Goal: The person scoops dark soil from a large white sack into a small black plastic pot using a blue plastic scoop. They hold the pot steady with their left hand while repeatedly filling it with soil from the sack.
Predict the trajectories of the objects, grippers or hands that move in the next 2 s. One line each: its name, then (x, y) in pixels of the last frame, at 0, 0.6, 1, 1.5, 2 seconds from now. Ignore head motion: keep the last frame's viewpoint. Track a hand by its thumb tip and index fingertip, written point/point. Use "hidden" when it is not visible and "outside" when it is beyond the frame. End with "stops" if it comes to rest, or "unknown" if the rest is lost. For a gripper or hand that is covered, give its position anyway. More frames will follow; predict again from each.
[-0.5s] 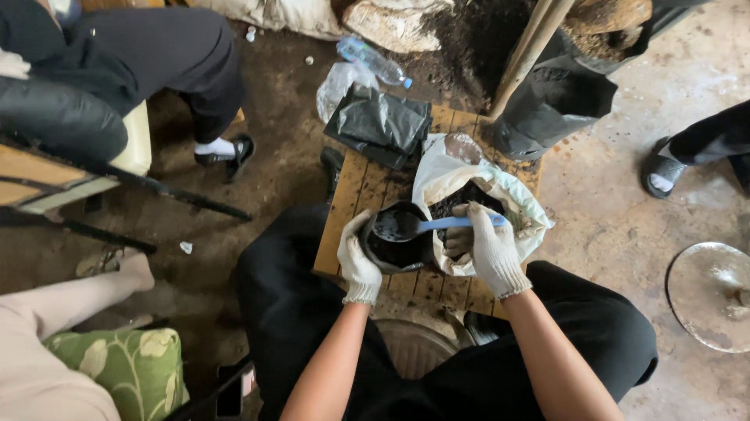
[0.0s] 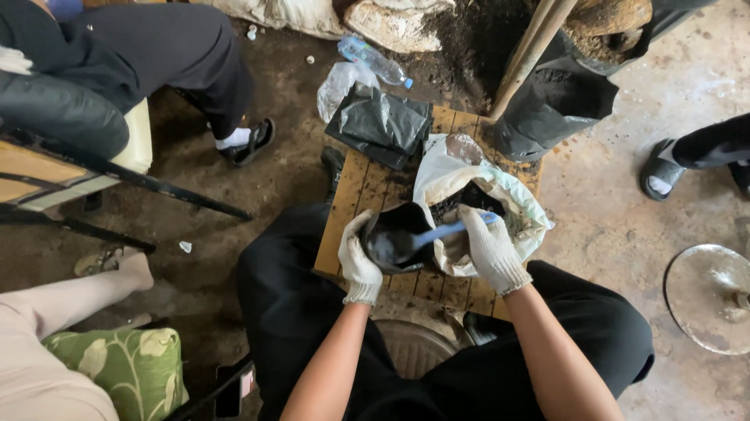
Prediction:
right hand: (460, 209)/(446, 218) (448, 231)/(446, 226) (463, 223)/(455, 225) (447, 218)/(442, 224) (464, 201)/(453, 205)

